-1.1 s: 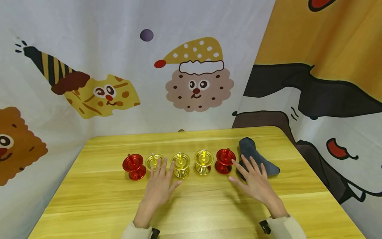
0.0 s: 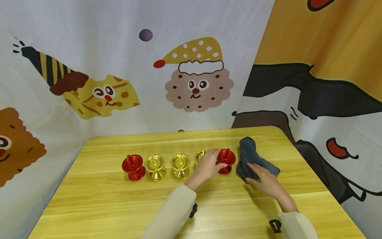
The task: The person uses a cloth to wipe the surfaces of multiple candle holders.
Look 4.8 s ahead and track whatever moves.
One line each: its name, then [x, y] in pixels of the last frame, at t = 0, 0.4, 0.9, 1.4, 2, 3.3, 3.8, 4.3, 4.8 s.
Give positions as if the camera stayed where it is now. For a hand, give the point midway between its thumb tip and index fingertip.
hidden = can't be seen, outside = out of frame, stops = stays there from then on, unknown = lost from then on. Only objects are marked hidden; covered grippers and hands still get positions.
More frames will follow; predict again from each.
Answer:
dark blue-gray cloth: [254, 161] [253, 161] [251, 161] [251, 162] [249, 164] [244, 170] [237, 177] stops

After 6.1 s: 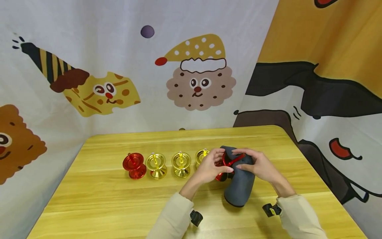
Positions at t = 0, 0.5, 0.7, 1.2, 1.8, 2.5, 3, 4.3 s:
dark blue-gray cloth: [240, 177] [238, 176] [239, 176] [249, 167] [229, 176] [229, 175] [230, 178] [233, 174]
right hand: [236, 159] [235, 161] [236, 161] [251, 151] [236, 164] [237, 162] [237, 161] [240, 161]

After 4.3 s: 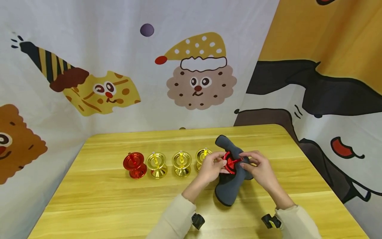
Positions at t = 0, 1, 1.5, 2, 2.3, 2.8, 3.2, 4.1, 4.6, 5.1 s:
red metallic candle holder: [229, 164] [231, 170] [229, 168] [223, 154] [226, 159] [225, 157] [219, 153] [224, 154] [225, 156] [224, 152]
left hand: [229, 158] [228, 162] [227, 159] [222, 155] [224, 157] [220, 154] [214, 149] [225, 156] stops
right hand: [241, 160] [240, 162] [239, 160] [233, 160] [238, 158] [245, 154] [248, 159] [238, 157] [239, 157] [236, 155]

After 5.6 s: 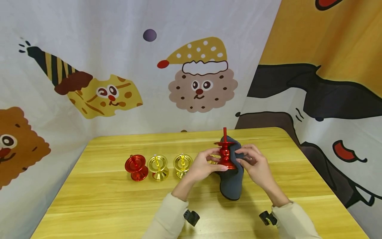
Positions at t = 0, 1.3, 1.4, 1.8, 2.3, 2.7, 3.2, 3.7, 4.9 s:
dark blue-gray cloth: [234, 172] [232, 177] [231, 178] [235, 170] [234, 176] [232, 175] [235, 174] [243, 170] [253, 171]
red metallic candle holder: [225, 154] [227, 155] [227, 156] [224, 158] [224, 157] [223, 159] [224, 162] [224, 159] [230, 167]
left hand: [226, 158] [226, 159] [226, 160] [227, 162] [226, 160] [220, 158] [217, 150] [218, 155] [227, 166]
right hand: [237, 158] [240, 158] [240, 159] [236, 162] [237, 161] [236, 163] [236, 165] [251, 159] [260, 159]

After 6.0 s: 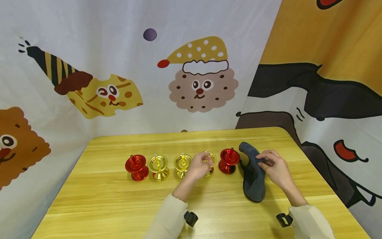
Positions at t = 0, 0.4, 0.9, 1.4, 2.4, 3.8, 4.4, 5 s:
dark blue-gray cloth: [253, 172] [253, 172] [254, 173] [253, 172] [253, 151] [211, 172] [217, 174] [218, 174]
gold metallic candle holder: [207, 163] [207, 163] [207, 163] [208, 165] [204, 153] [203, 155] [204, 158] [204, 159]
left hand: [213, 159] [200, 158] [200, 158] [205, 162] [200, 150] [201, 152] [201, 154] [203, 155]
right hand: [260, 162] [259, 163] [258, 163] [258, 163] [264, 139] [214, 154] [216, 157] [212, 155]

